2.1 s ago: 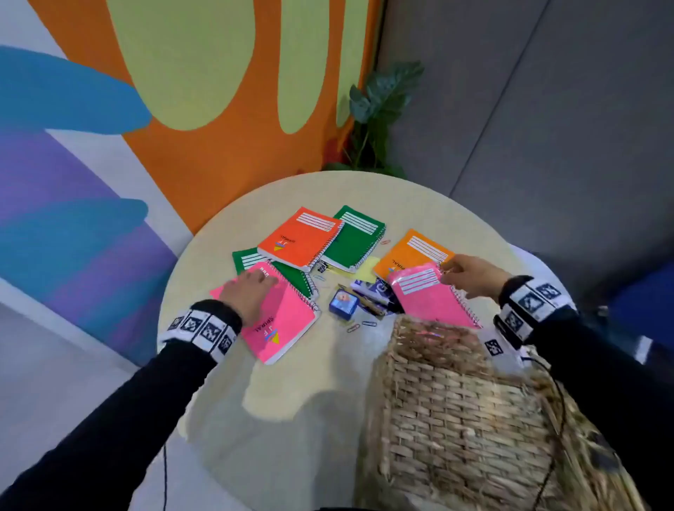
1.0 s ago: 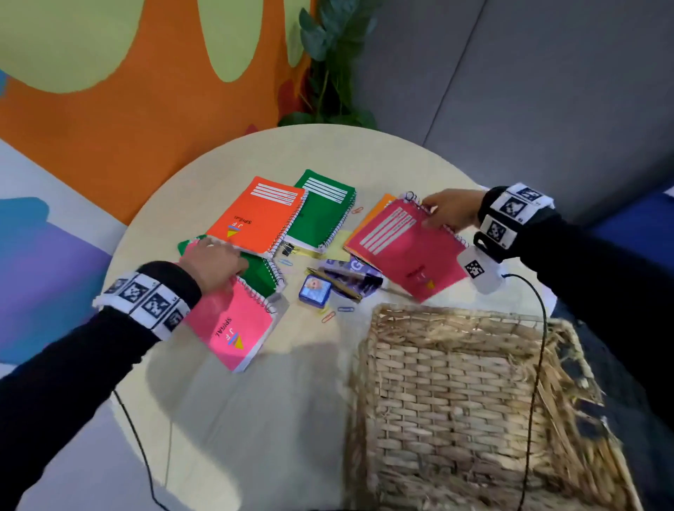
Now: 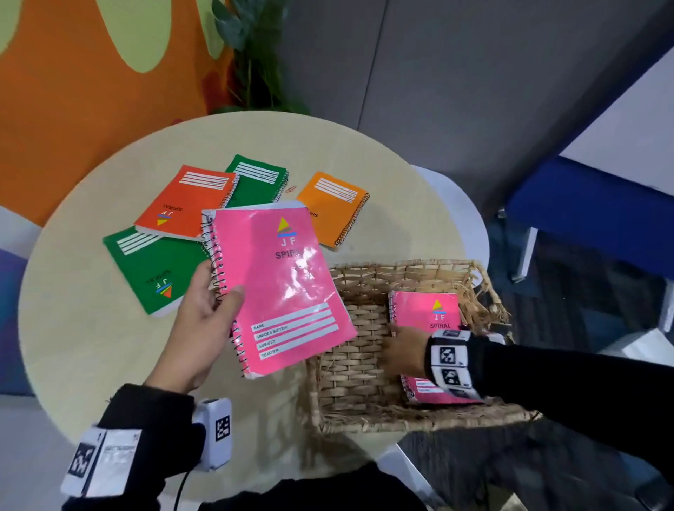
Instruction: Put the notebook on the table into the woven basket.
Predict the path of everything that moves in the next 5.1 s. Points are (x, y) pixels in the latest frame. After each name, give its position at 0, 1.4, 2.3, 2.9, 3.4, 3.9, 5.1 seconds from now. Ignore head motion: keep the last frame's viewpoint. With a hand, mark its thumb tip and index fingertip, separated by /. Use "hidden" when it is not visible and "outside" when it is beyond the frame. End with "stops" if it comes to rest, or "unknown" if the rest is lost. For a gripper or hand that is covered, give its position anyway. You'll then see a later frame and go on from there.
pink spiral notebook: (279, 287) (415, 342) (415, 342) (415, 342) (415, 342) (415, 342) hidden
red-orange spiral notebook: (187, 201) (187, 201) (169, 188) (339, 218) (440, 359) (391, 264) (391, 264)
green spiral notebook: (156, 266) (157, 258) (153, 282) (182, 281) (234, 280) (352, 293) (432, 379)
left hand: (243, 287)/(250, 262) (187, 256)/(226, 239) (167, 338)/(173, 324) unknown
right hand: (408, 365)/(394, 360) (383, 266)/(393, 279) (198, 221)/(196, 217) (386, 178)/(368, 179) (384, 324)/(384, 326) (426, 314)/(385, 256) (386, 229)/(391, 232)

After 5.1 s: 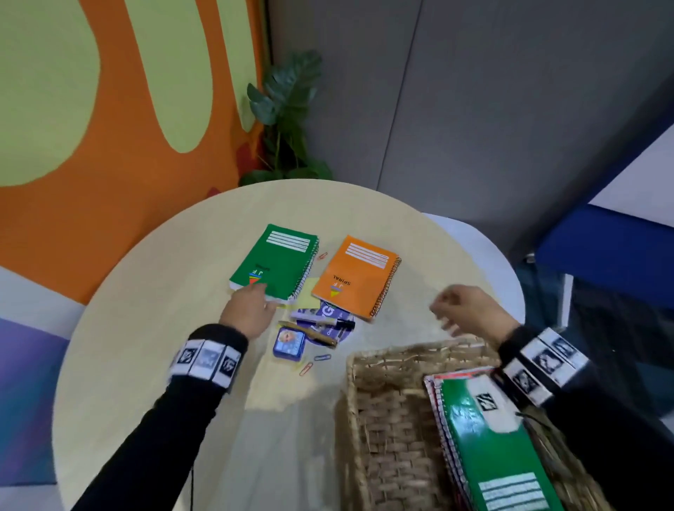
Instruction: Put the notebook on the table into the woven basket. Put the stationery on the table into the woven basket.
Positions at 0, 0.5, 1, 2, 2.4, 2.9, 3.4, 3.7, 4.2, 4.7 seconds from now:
orange spiral notebook: (357, 276) (353, 267) (372, 260) (517, 463) outside outside hidden hidden hidden hidden
green spiral notebook: (276, 262) (275, 256) (288, 261) (336, 388) (468, 493) (525, 401) (500, 443) (503, 450) (496, 445) (496, 445)
small blue box with cartoon picture: (290, 343) (290, 343) (290, 343) (290, 343) (290, 343) (290, 343) (290, 343) (290, 343) (285, 336) (261, 383)
left hand: (272, 300)/(264, 282) (299, 295)/(278, 267) (291, 288)/(297, 290) (307, 344)/(305, 339) (432, 434)/(423, 426) (309, 357)/(323, 333) (217, 417)/(225, 408) (262, 364)/(253, 346) (301, 344)/(272, 318) (275, 391)/(254, 368)
right hand: (429, 307)/(436, 310) (354, 284)/(358, 286) (383, 272)/(381, 269) (466, 416)/(467, 417) (452, 421)/(437, 302) (550, 380)/(523, 353) (505, 426)/(515, 410) (494, 393)/(511, 379) (335, 299)/(342, 297) (313, 310)/(316, 311)

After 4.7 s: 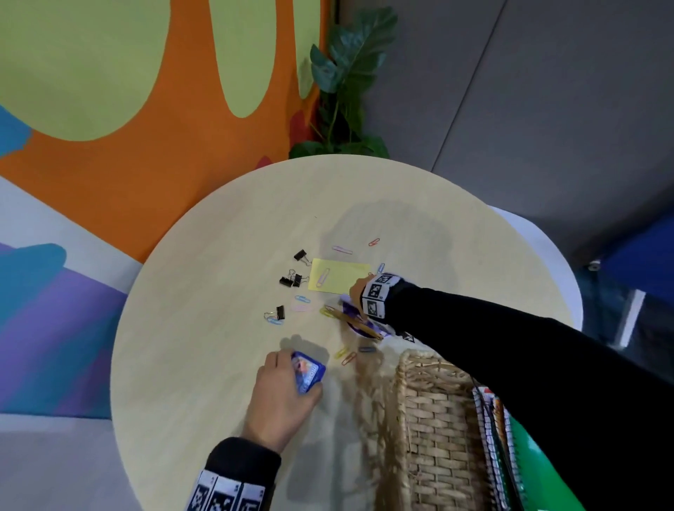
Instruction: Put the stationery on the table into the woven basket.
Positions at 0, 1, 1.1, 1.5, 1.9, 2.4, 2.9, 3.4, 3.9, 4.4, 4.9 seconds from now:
small blue box with cartoon picture: (305, 372) (440, 412) (449, 413) (435, 416) (422, 419) stops
white marker with black cap: (360, 315) (457, 399) (459, 401) (464, 445) stops
gold pen: (353, 322) (353, 322) (353, 322) (353, 322) (353, 322) (353, 322) (385, 332) (431, 346) (457, 449) (460, 459) (464, 473)
left hand: (321, 383)/(299, 355) (446, 437)/(442, 377) (449, 438)/(445, 380) (462, 422)/(449, 423) (459, 404)/(453, 402) (261, 330)/(267, 327) (285, 303)/(272, 301) (279, 308)/(272, 307) (287, 294)/(276, 295) (453, 456)/(455, 468) (464, 458)/(455, 442)
right hand: (364, 303)/(366, 304) (464, 425)/(459, 408) (461, 427)/(462, 412) (530, 439)/(563, 490) (520, 437)/(547, 477) (354, 304)/(358, 311) (330, 306)/(329, 301) (426, 327)/(441, 340) (454, 410)/(452, 390) (480, 409)/(493, 397) (517, 435)/(534, 463)

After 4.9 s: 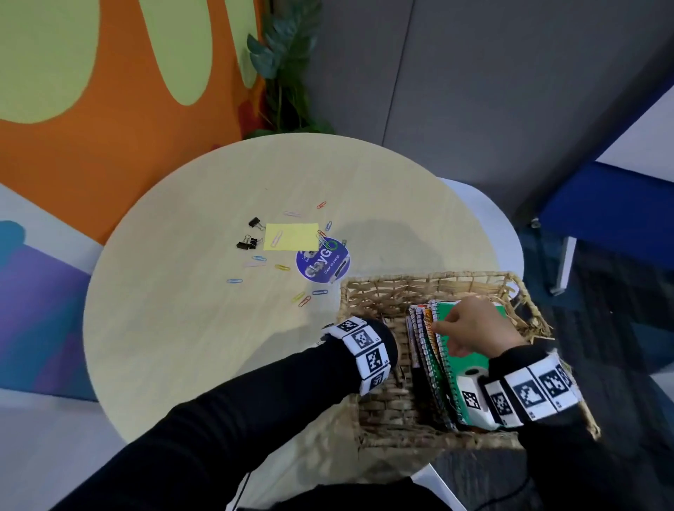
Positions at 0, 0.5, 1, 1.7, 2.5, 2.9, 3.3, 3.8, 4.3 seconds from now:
left hand: (396, 350)/(392, 346) (253, 282)/(256, 285) (234, 283)/(233, 284) (229, 285)/(234, 274) (321, 310)/(335, 312) (383, 349)/(382, 361) unknown
right hand: (433, 322)/(448, 342) (331, 243)/(328, 247) (250, 251)/(248, 254) (248, 239)/(247, 241) (383, 347)/(385, 342) (406, 325)/(412, 330) (444, 328)/(444, 338) (399, 266)/(393, 271) (255, 240)/(253, 230)

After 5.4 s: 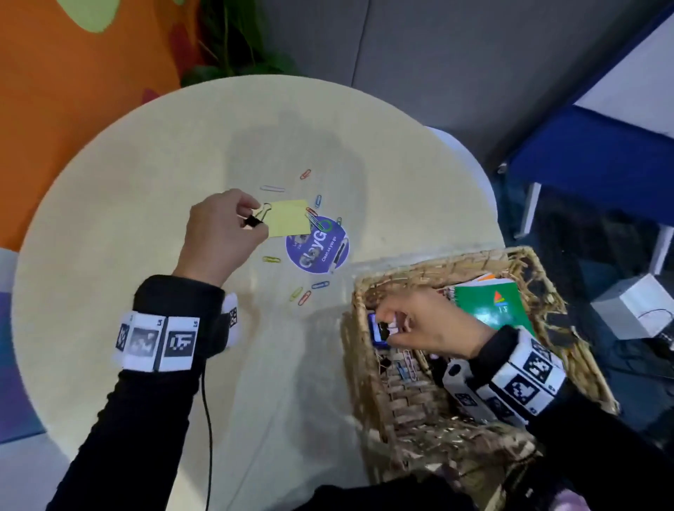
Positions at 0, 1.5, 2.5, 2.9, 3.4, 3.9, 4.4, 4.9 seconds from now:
black binder clip: (226, 204) (226, 204) (215, 179) (353, 240) hidden hidden hidden hidden
light blue paper clip: (242, 251) (242, 251) (257, 251) (264, 250) hidden hidden hidden hidden
left hand: (262, 224)/(259, 207) (301, 264)/(304, 259) (228, 244)/(234, 247) (260, 253)/(261, 249) (349, 320)/(363, 320) (421, 369)/(414, 377) (433, 352)/(430, 353) (293, 286)/(291, 284)
right hand: (389, 339)/(381, 327) (415, 269)/(407, 262) (213, 184)/(215, 179) (356, 249)/(355, 240) (381, 360)/(383, 354) (503, 361)/(509, 355) (491, 349)/(500, 350) (328, 312)/(315, 307)

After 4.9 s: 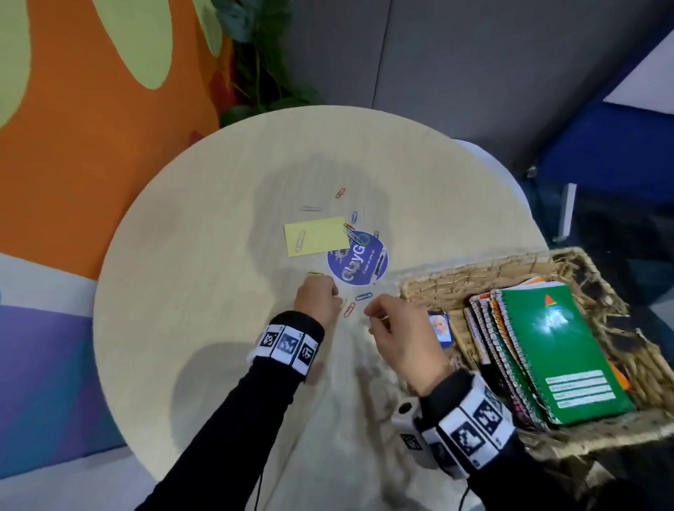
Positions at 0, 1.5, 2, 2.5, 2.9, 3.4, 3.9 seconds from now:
left hand: (339, 298)/(336, 296) (429, 341)/(435, 338) (482, 371)/(487, 389) (495, 376)/(489, 376) (359, 294)/(366, 307) (353, 301)/(358, 307) (346, 296)/(349, 304)
right hand: (378, 319)/(364, 315) (460, 363)/(459, 346) (498, 310)/(506, 323) (542, 325)/(544, 338) (498, 240)/(493, 248) (366, 216)/(368, 218) (345, 244)/(346, 228)

